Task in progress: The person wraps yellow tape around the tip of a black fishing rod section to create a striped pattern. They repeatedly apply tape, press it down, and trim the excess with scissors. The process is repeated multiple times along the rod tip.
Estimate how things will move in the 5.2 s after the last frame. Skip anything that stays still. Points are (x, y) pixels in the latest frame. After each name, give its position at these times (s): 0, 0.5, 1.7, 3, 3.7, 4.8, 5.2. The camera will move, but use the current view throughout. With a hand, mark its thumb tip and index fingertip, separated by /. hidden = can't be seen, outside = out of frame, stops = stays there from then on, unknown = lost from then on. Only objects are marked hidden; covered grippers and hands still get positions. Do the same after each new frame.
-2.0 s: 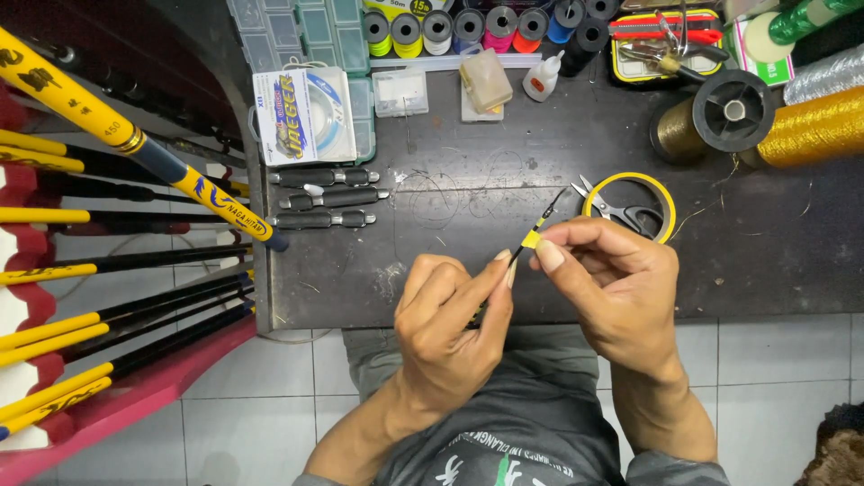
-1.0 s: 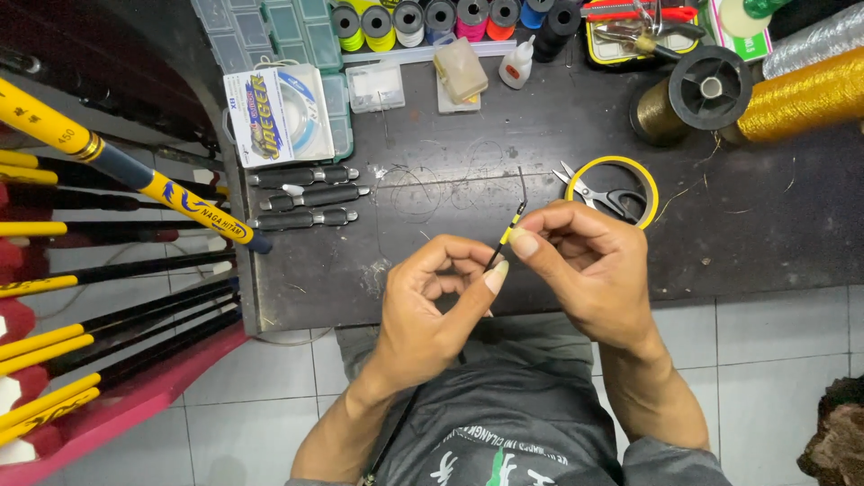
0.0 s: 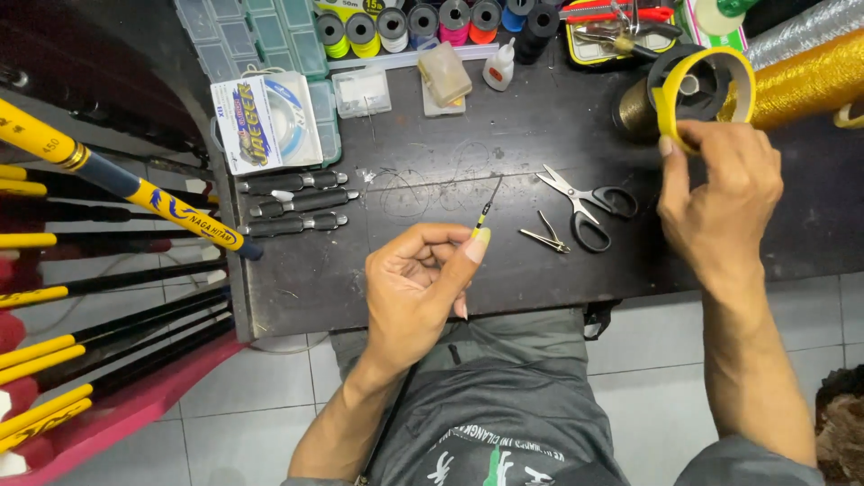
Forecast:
black fishing rod with yellow stripes: (477, 231) (477, 238) (488, 249) (505, 258) (502, 257) (480, 233) (476, 235)
black-handled scissors: (583, 204) (583, 204) (588, 204) (583, 223) (607, 230) (564, 218) (568, 219)
left hand: (482, 246)/(477, 241) (488, 248)/(480, 249) (499, 260)/(490, 257) (519, 268)/(512, 260) (517, 264)/(507, 250) (474, 249)/(477, 226) (475, 250)/(474, 226)
right hand: (668, 144)/(675, 139) (677, 139)/(691, 124) (615, 229)/(599, 181) (639, 210)/(563, 193) (678, 244)/(592, 198) (568, 190)/(564, 179) (558, 183)/(560, 177)

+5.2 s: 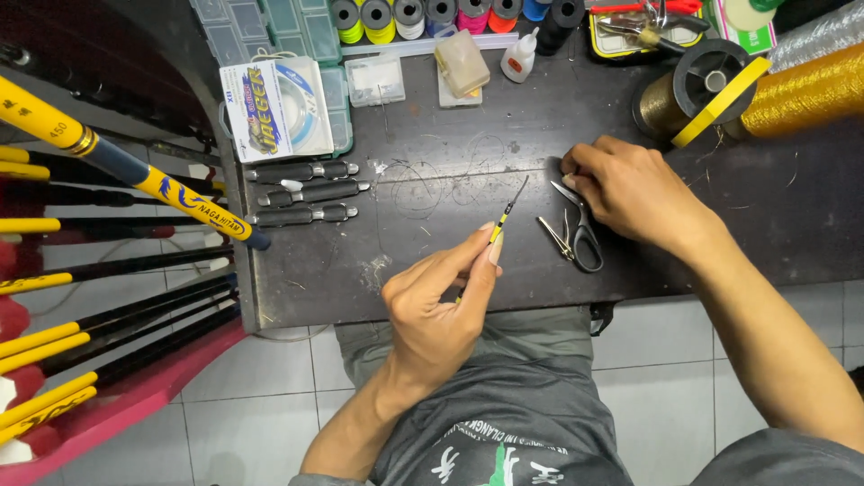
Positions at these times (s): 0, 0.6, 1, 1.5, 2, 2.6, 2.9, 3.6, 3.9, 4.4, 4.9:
black fishing rod with yellow stripes: (494, 235) (494, 237) (490, 236) (483, 231) (478, 225) (477, 239) (492, 249) (487, 298) (485, 299) (470, 304) (470, 307)
left hand: (492, 250)/(493, 226) (495, 253)/(491, 230) (488, 249)/(488, 225) (484, 244)/(479, 217) (476, 240)/(482, 222) (482, 252)/(472, 247) (492, 270)/(494, 250) (472, 287)/(490, 292) (484, 324)/(491, 331) (490, 309)/(479, 306) (496, 304)/(484, 307)
right hand: (573, 180)/(575, 174) (574, 183)/(576, 175) (584, 174)/(592, 169) (568, 209)/(573, 192) (669, 304)/(663, 333) (642, 325)/(654, 344) (632, 318)/(648, 343) (522, 232)/(546, 249) (538, 215)/(522, 233) (490, 276)/(488, 277) (489, 278)/(493, 284)

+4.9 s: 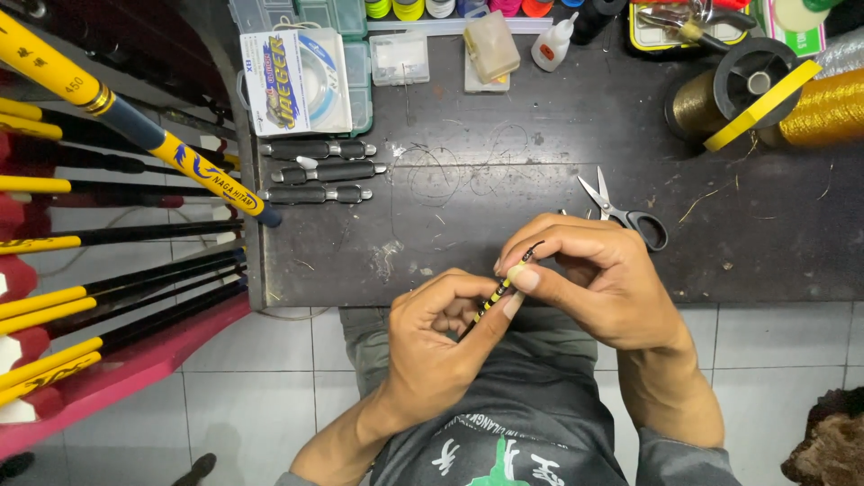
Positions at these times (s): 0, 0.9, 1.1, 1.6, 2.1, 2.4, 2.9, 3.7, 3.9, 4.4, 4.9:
black fishing rod with yellow stripes: (489, 302) (507, 292) (513, 295) (517, 293) (516, 297) (521, 296) (510, 303) (504, 319) (501, 325) (497, 303) (484, 253)
left hand: (516, 301)/(503, 303) (514, 311)/(510, 301) (518, 313)/(513, 302) (522, 307)/(520, 299) (525, 307)/(523, 300) (527, 312)/(525, 304) (527, 300)/(527, 291) (536, 299)/(529, 285) (549, 316)/(528, 275) (485, 338)/(487, 334) (460, 304)/(454, 273)
right hand: (512, 274)/(515, 280) (522, 277)/(514, 279) (524, 280)/(522, 283) (531, 278)/(524, 279) (526, 288)/(524, 284) (535, 282)/(540, 290) (532, 279)/(532, 277) (545, 273)/(538, 270) (552, 264)/(541, 264) (578, 217)/(551, 195) (494, 229)/(484, 232)

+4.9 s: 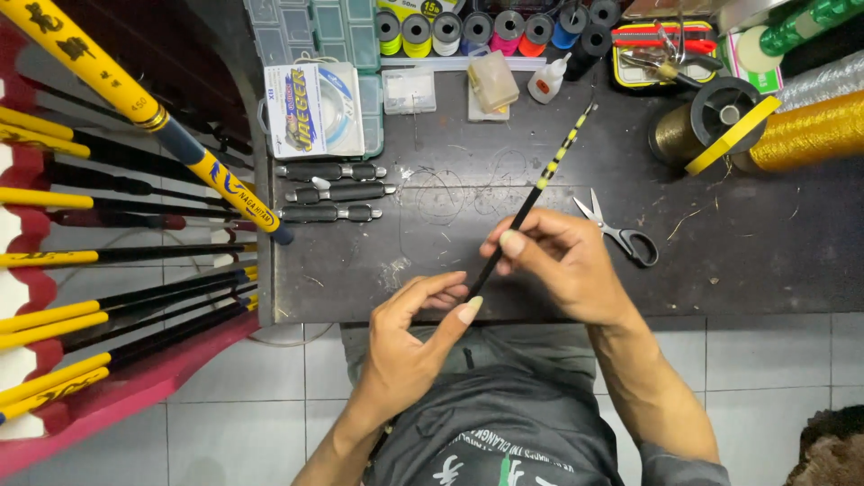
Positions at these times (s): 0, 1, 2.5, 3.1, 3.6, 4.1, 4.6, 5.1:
black fishing rod with yellow stripes: (494, 259) (480, 272) (501, 234) (510, 239) (511, 234) (513, 259) (514, 264) (516, 267)
yellow tape roll: (733, 135) (733, 135) (735, 200) (557, 241) (564, 246) (589, 240) (613, 246) (608, 245)
left hand: (472, 308)/(466, 279) (435, 374)/(430, 352) (503, 253)/(504, 235) (506, 260)/(503, 228) (502, 259)/(513, 224) (508, 283)/(518, 239) (537, 279)/(510, 260) (537, 284)/(508, 272)
right hand: (504, 236)/(494, 241) (503, 236)/(499, 226) (742, 239)/(741, 231) (573, 266)/(560, 254) (585, 276)/(568, 257) (578, 251)/(605, 285) (606, 258)/(630, 296) (598, 255)/(623, 293)

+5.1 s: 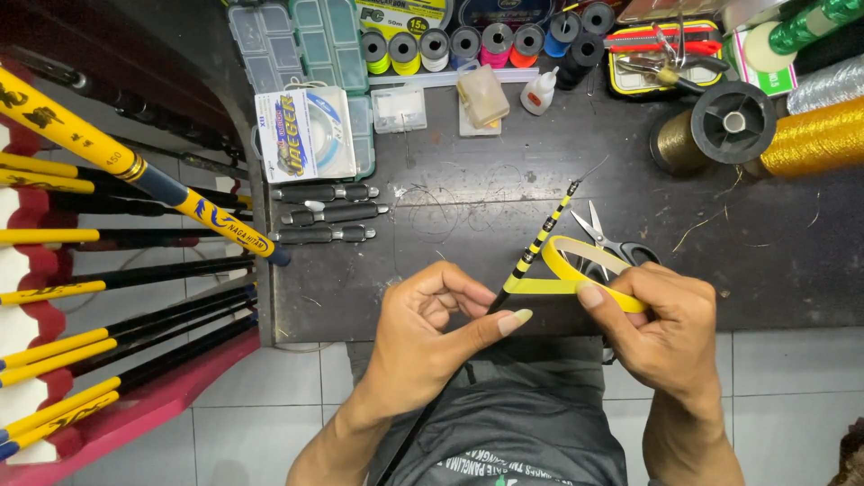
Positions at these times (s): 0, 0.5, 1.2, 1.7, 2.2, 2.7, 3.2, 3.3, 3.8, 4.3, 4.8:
black fishing rod with yellow stripes: (497, 302) (521, 315) (521, 301) (527, 305) (518, 304) (520, 312) (495, 328) (496, 339) (490, 368) stops
yellow tape roll: (595, 275) (584, 274) (581, 273) (565, 280) (559, 282) (503, 276) (485, 274) (474, 297) (470, 322) (468, 324) (468, 315)
left hand: (517, 321)/(489, 307) (520, 320)/(541, 330) (528, 322)/(542, 308) (517, 304)/(546, 313) (519, 319)/(518, 312) (523, 325)/(522, 312) (485, 382)/(483, 373) (490, 391)/(484, 376) (494, 404)/(490, 385) (493, 400)/(491, 381) (492, 398)/(490, 376)
right hand: (585, 286)/(613, 324) (578, 292)/(609, 327) (577, 292)/(600, 325) (573, 299)/(585, 329) (555, 300)/(570, 330) (541, 294)/(531, 274) (525, 289)/(514, 288) (523, 308)/(511, 305) (513, 348)/(512, 340) (512, 344)/(501, 336) (510, 339)/(496, 329)

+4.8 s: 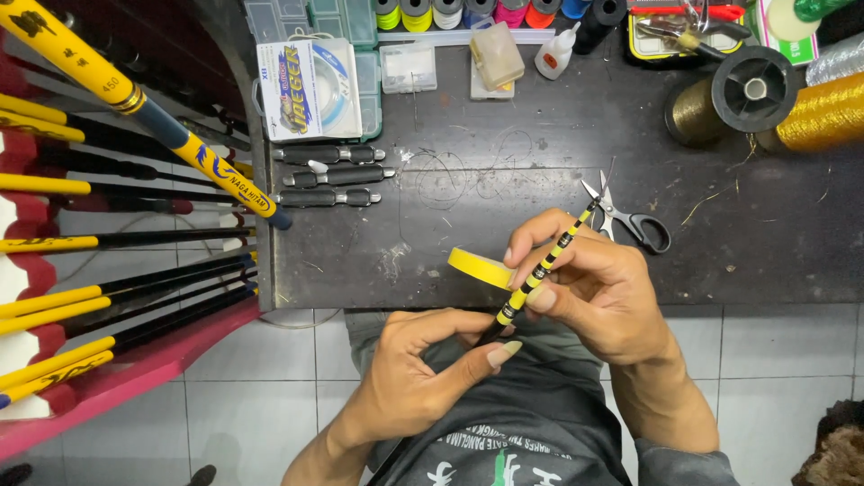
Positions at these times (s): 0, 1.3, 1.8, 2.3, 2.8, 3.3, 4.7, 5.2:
black fishing rod with yellow stripes: (505, 317) (523, 316) (519, 261) (530, 287) (493, 256) (470, 260) (474, 259) (489, 257)
yellow tape roll: (485, 269) (520, 248) (572, 243) (559, 246) (532, 245) (513, 248) (499, 238) (517, 245)
black-handled scissors: (617, 217) (617, 217) (617, 217) (617, 217) (617, 217) (615, 222) (635, 201) (616, 203)
left hand: (507, 352)/(504, 332) (485, 415)/(465, 380) (533, 280)/(520, 272) (524, 295)/(543, 308) (519, 255)/(513, 258) (500, 252)/(493, 264) (502, 252)/(496, 255) (515, 256)/(511, 249)
right hand: (528, 292)/(512, 283) (568, 262)/(554, 254) (575, 257)/(582, 271) (553, 265)/(578, 298) (605, 237)/(595, 222) (616, 259)/(637, 208) (648, 244)/(648, 201) (545, 286)/(528, 254)

